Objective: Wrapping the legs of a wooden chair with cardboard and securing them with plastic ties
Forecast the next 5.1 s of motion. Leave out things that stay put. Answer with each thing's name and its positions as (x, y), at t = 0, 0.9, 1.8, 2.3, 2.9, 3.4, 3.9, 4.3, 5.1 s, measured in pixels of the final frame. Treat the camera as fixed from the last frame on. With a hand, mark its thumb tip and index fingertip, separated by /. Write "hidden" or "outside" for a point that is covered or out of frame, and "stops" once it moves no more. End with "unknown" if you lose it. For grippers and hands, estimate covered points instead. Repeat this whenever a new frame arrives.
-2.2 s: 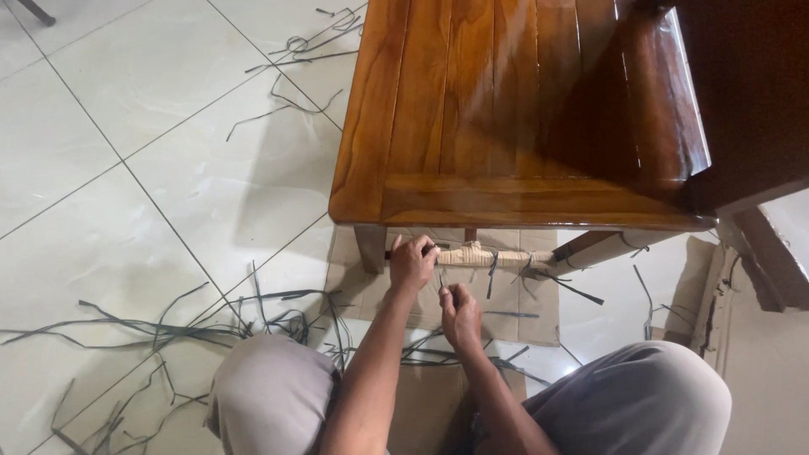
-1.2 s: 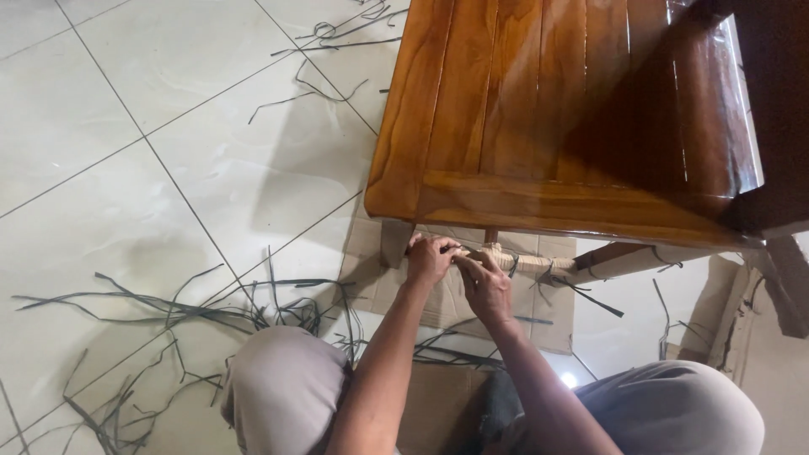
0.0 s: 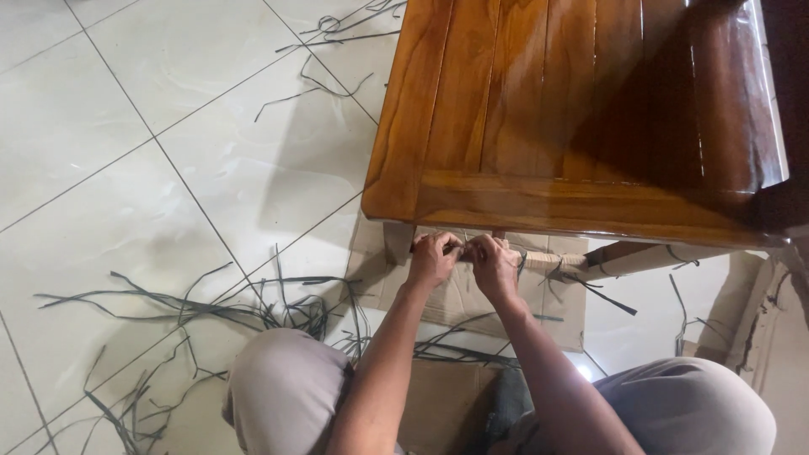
right hand: (471, 248)/(472, 244) (466, 257)/(465, 253) (463, 248)/(464, 251) (464, 248)/(465, 253) (464, 248)/(465, 249) (462, 261)/(464, 261) (461, 275)/(461, 276) (458, 286)/(457, 288) (543, 278)/(537, 277)

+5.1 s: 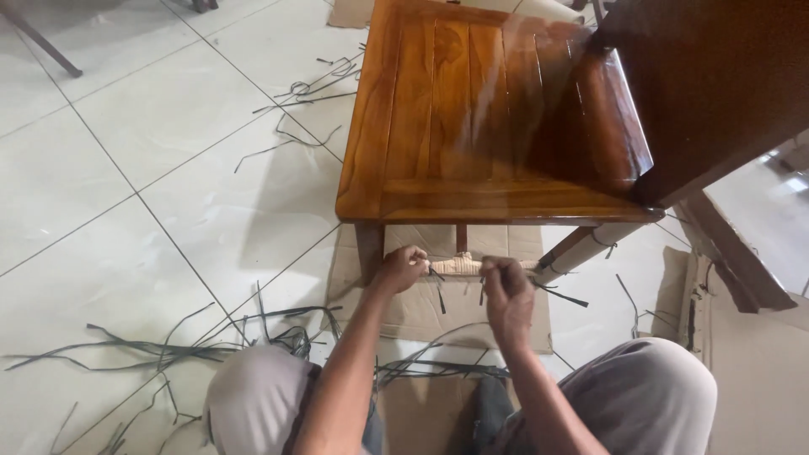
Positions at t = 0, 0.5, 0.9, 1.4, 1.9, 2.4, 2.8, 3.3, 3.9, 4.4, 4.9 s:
varnished wooden chair: (518, 111) (518, 111) (524, 105) (514, 93) (529, 72) (541, 96) (536, 97) (536, 107) (531, 104) (532, 113) (532, 113)
black plastic tie: (435, 274) (512, 261) stops
left hand: (425, 267)/(427, 262) (352, 248)/(352, 243) (323, 132)/(348, 156) (372, 130)/(387, 136) (419, 146)/(437, 141) (466, 184)/(468, 167) (467, 179)/(461, 172) (473, 180)/(476, 174) (466, 202)/(456, 204) (489, 275)/(462, 284) (495, 352)/(479, 345)
right hand: (487, 267)/(483, 267) (586, 206)/(607, 205) (558, 206)/(581, 202) (570, 184)/(565, 196) (601, 153)/(598, 156) (637, 154)/(627, 147) (624, 144)/(620, 146) (593, 156)/(604, 154) (603, 174)/(587, 171) (559, 281)/(548, 285) (530, 297)/(521, 300)

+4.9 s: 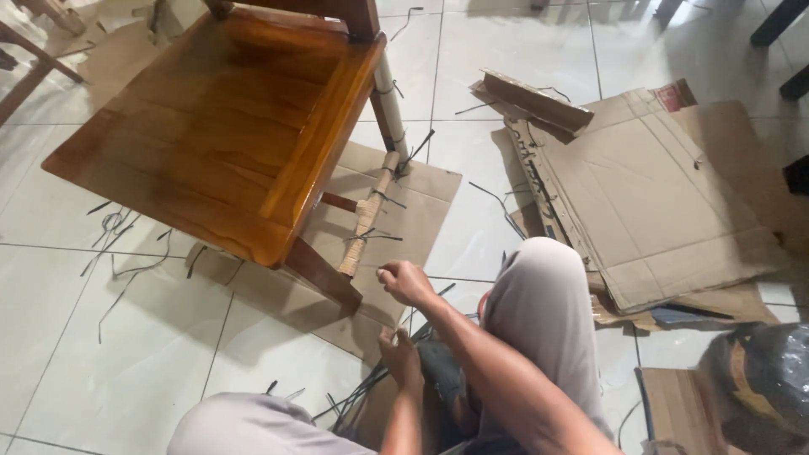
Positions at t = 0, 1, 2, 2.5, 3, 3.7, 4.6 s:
long tan cardboard strip: hidden hidden (634, 306) (573, 273) (560, 280) (585, 287) (595, 270)
left hand: (400, 329)/(390, 330) (456, 316)/(459, 317) (496, 327)/(494, 319) (484, 291)/(488, 292) (474, 284)/(478, 269) (527, 305)/(522, 296) (486, 253)/(475, 217)
right hand: (381, 272)/(381, 277) (439, 292)/(440, 286) (595, 272)/(589, 277) (511, 280)/(513, 283) (464, 323)/(460, 319) (493, 332)/(483, 336) (588, 154)/(597, 155)

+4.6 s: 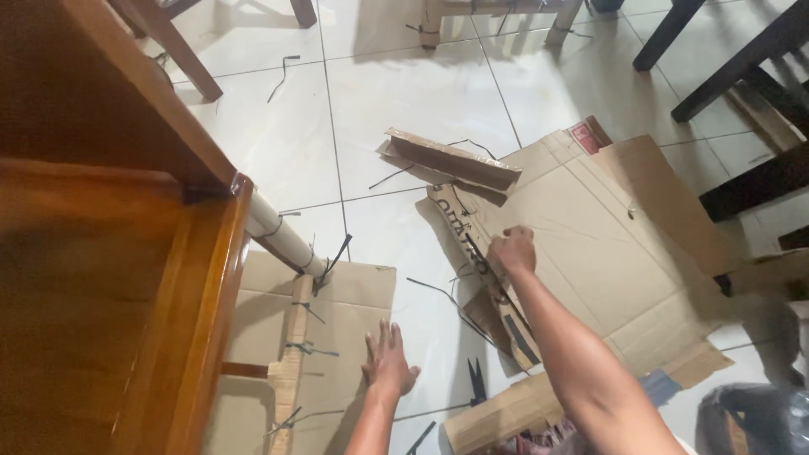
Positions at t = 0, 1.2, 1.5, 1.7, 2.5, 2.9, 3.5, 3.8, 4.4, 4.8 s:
folded cardboard sleeve: (450, 164) (438, 236) (392, 338) (375, 376) outside outside outside outside outside outside
left hand: (413, 369)/(393, 325) (424, 367)/(418, 351) (359, 365)/(390, 355) (341, 406)/(365, 367) outside outside outside outside outside outside
right hand: (498, 240)/(507, 236) (480, 302)/(481, 288) (470, 396)/(451, 382) (431, 409)/(414, 401) outside outside outside outside outside outside

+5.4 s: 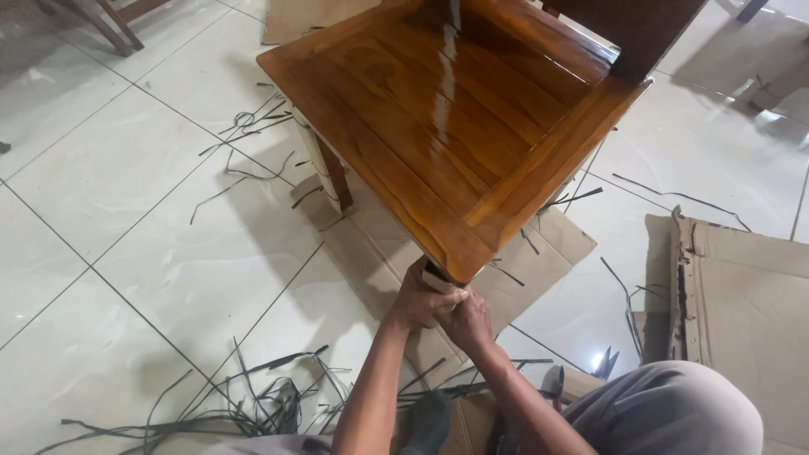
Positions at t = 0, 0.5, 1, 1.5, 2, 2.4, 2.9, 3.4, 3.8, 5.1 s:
black plastic tie: (626, 293) (626, 293) (626, 293) (626, 293) (626, 293) (626, 293) (629, 296) (612, 287) (510, 283) (490, 278)
left hand: (465, 301)/(455, 268) (473, 301)/(458, 266) (459, 299)/(443, 251) (463, 281)/(429, 256) (450, 271)/(441, 254) (469, 278)/(447, 245) (470, 276)/(426, 246) (467, 281)/(418, 256) (447, 317)/(451, 324) (468, 292)/(423, 264)
right hand: (442, 301)/(452, 299) (464, 303)/(468, 249) (423, 291)/(446, 245) (428, 285)/(437, 251) (434, 279)/(438, 252) (470, 291)/(477, 265) (613, 347)/(634, 353) (591, 340)/(589, 333) (502, 317)/(502, 308) (491, 294)/(484, 292)

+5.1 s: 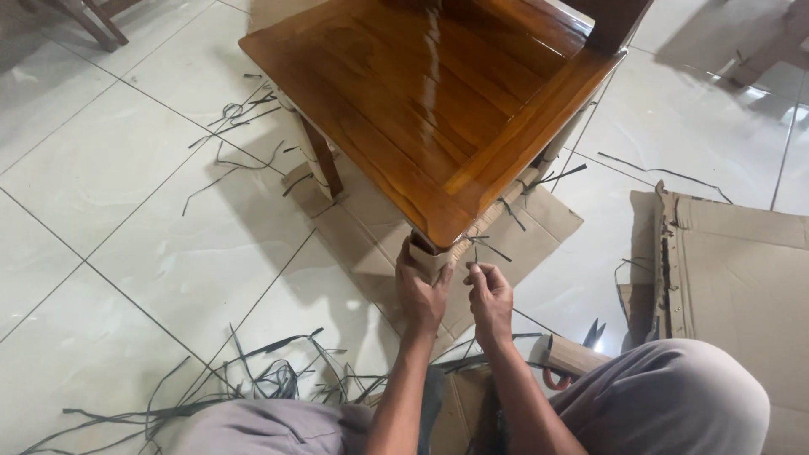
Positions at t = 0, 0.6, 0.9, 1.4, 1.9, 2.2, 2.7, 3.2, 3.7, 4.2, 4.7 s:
black plastic tie: (475, 253) (457, 248) hidden hidden hidden (382, 225) (370, 239) (385, 280) (380, 282) (386, 287) (411, 286)
folded cardboard sleeve: (430, 263) (425, 255) (420, 249) (420, 248) (418, 249) (417, 252) (415, 258) (421, 255) (429, 253) (423, 257) (423, 257)
left hand: (454, 267)/(410, 241) (462, 251)/(416, 231) (408, 226)/(416, 216) (432, 235)/(435, 231) (444, 264)/(425, 216) (433, 281)/(409, 217) (400, 234)/(405, 234) (401, 260)/(406, 257) (415, 259)/(416, 254) (416, 261)/(414, 251) (432, 274)/(431, 271)
right hand: (476, 268)/(470, 267) (461, 254)/(460, 243) (412, 253)/(439, 219) (407, 251)/(436, 245) (409, 261)/(419, 234) (414, 265)/(425, 239) (412, 266)/(426, 239) (406, 266)/(426, 244) (418, 266)/(443, 256) (452, 248)/(447, 237) (448, 259)/(449, 253)

